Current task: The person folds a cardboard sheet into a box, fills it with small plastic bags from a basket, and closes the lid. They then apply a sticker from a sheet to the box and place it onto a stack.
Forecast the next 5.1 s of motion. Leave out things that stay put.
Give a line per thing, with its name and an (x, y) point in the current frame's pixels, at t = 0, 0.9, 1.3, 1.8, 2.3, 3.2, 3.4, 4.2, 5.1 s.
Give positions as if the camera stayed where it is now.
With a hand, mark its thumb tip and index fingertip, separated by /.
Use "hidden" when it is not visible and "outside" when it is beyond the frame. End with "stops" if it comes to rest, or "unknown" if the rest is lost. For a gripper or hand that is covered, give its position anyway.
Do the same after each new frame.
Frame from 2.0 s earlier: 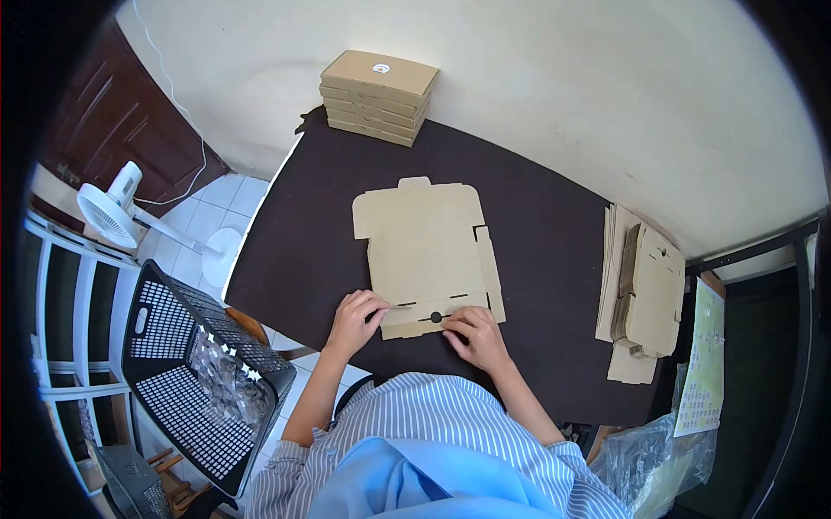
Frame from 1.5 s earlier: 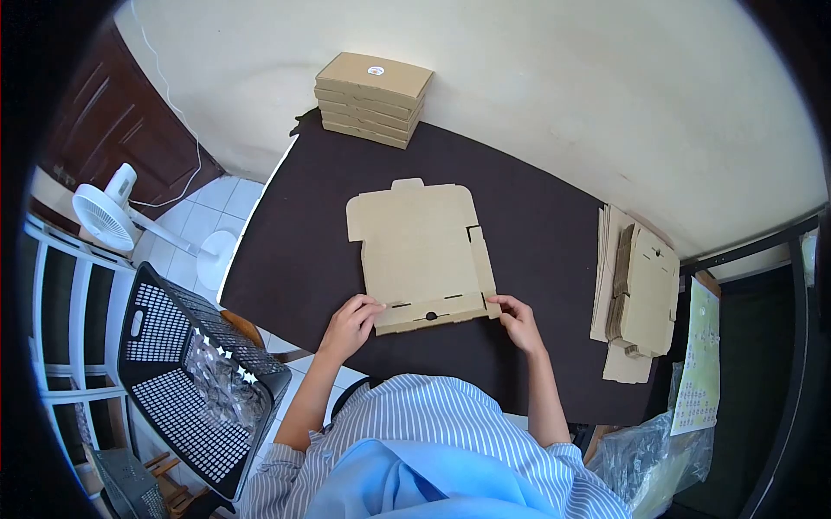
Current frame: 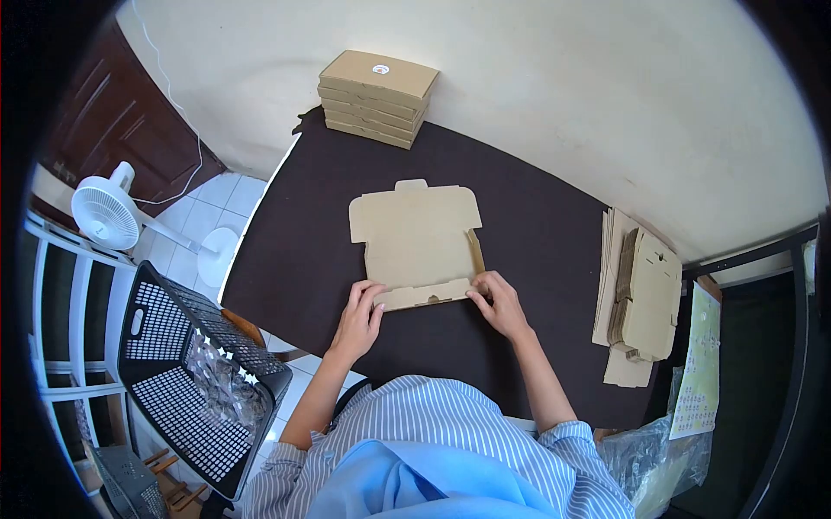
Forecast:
brown cardboard mailer box: (417, 248) (421, 263) (421, 278) (416, 278) (406, 284) (413, 285) stops
pair of small clear plastic bags: hidden hidden hidden hidden hidden hidden (236, 373) (189, 394) (204, 374)
left hand: (382, 305)/(385, 290) (384, 322)/(387, 315) (389, 341)/(390, 335) (389, 350)/(390, 342) (295, 391)/(274, 378) (235, 381)/(245, 381) (237, 386)/(243, 386) (177, 407)/(187, 383) (233, 376)/(237, 385)
right hand: (470, 292)/(475, 284) (452, 330)/(453, 323) (438, 348)/(438, 341) (428, 355)/(429, 351) (417, 357)/(414, 352) (253, 372)/(237, 362) (213, 376)/(198, 371) (206, 396)/(183, 385) (204, 395)/(207, 382)

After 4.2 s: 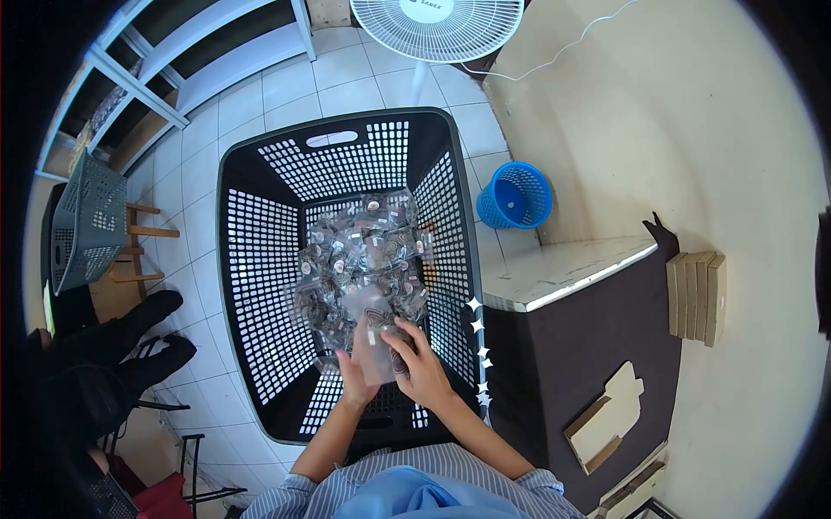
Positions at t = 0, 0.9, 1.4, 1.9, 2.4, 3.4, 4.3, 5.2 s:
pair of small clear plastic bags: (377, 345) (426, 345) (504, 363) (616, 434) (604, 425) (600, 434) stops
small clear plastic bag: hidden (358, 291) (361, 310) (556, 362) (599, 392) (598, 394) (598, 394) (630, 456)
left hand: (346, 349)/(369, 316) (366, 297)/(353, 300) (340, 308)/(346, 300) (525, 352)/(523, 340) (586, 397)/(594, 377) (585, 445)/(602, 435) (592, 412)/(618, 393) (592, 474)/(626, 460)
right hand: (400, 365)/(385, 334) (409, 371)/(411, 347) (501, 393)/(496, 365) (609, 440)/(610, 432) (591, 440)/(607, 437) (591, 447)/(604, 438) (588, 446)/(605, 432) (618, 463)/(632, 452)

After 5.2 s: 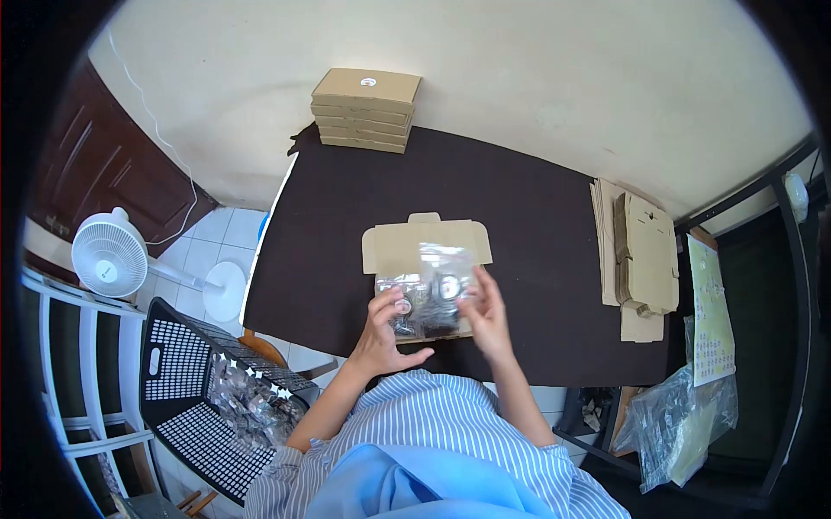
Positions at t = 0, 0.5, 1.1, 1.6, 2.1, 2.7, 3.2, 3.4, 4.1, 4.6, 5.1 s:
small clear plastic bag: (445, 284) (442, 303) (441, 305) (441, 306) (430, 306) (438, 308) stops
small clear plastic bag: hidden hidden hidden hidden hidden (260, 434) (272, 430) (239, 429) (305, 271) stops
left hand: (429, 348)/(402, 308) (442, 339)/(444, 306) (430, 330)/(436, 302) (436, 327)/(437, 304) (357, 348)/(348, 330) (273, 434)/(272, 443) (272, 434)/(275, 433) (238, 439)/(239, 438) (310, 298)/(308, 284) (394, 297)/(374, 274) (381, 284)/(375, 284)
right hand: (457, 302)/(472, 269) (467, 308)/(469, 283) (439, 319)/(455, 288) unknown

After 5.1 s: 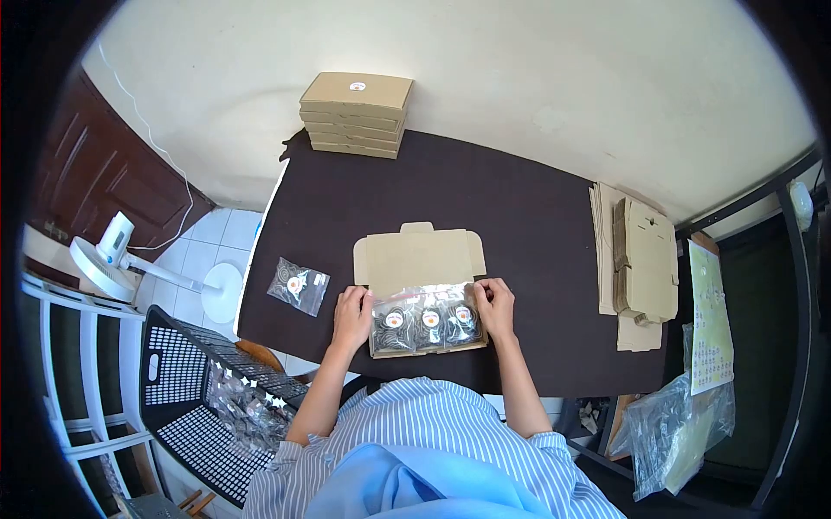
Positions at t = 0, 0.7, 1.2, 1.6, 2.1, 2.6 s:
left hand: (372, 296)/(366, 295) (451, 300)/(454, 280) (450, 306)/(459, 293) (399, 297)/(397, 287) (366, 280)/(347, 258) (380, 298)/(356, 256)
right hand: (478, 284)/(479, 284) (481, 286)/(482, 282) (478, 290)/(477, 288) (475, 290)/(476, 287) (473, 291)/(477, 273) (469, 292)/(471, 263)

